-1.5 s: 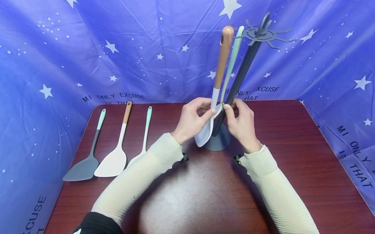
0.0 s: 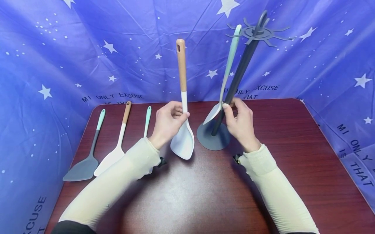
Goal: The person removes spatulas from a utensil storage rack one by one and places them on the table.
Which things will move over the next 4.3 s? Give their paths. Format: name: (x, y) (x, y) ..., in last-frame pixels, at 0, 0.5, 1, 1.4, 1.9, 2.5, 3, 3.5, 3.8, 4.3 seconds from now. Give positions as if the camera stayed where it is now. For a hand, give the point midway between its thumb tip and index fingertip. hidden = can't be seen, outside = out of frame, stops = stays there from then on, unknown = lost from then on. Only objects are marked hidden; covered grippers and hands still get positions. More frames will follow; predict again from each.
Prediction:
white spatula with wooden handle: (184, 101) (181, 108) (177, 114) (175, 118) (172, 123) (172, 127) (170, 129) (171, 130) stops
left hand: (192, 111) (188, 116) (183, 121) (181, 125) (178, 129) (177, 133) (176, 135) stops

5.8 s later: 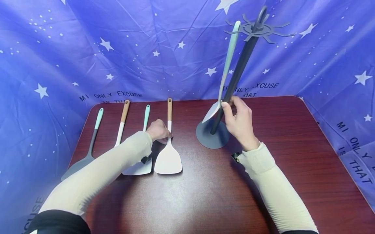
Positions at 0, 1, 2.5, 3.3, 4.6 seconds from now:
white spatula with wooden handle: (169, 131) (169, 132) (169, 117) stops
left hand: (174, 136) (173, 137) (194, 125) (218, 98) (226, 88)

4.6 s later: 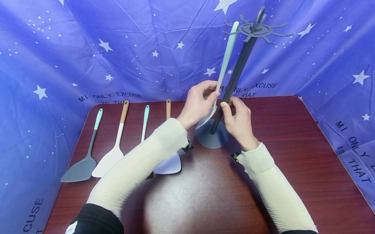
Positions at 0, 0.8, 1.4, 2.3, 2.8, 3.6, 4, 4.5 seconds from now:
white spatula with mint handle: (220, 81) (217, 82) (212, 82) (200, 92) (201, 99) (202, 111) (202, 115) (199, 122)
left hand: (225, 88) (223, 89) (218, 89) (208, 96) (208, 103) (209, 113) (209, 117) (206, 121)

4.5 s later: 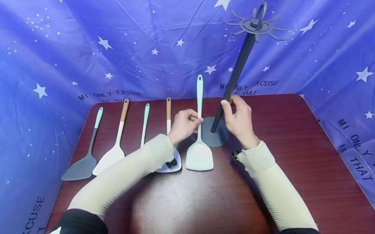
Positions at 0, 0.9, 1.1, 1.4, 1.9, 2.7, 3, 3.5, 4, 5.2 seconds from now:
white spatula with mint handle: (200, 120) (194, 125) (194, 125) (193, 127) (193, 128) (193, 130) stops
left hand: (206, 120) (200, 122) (200, 122) (199, 123) (199, 124) (199, 125) stops

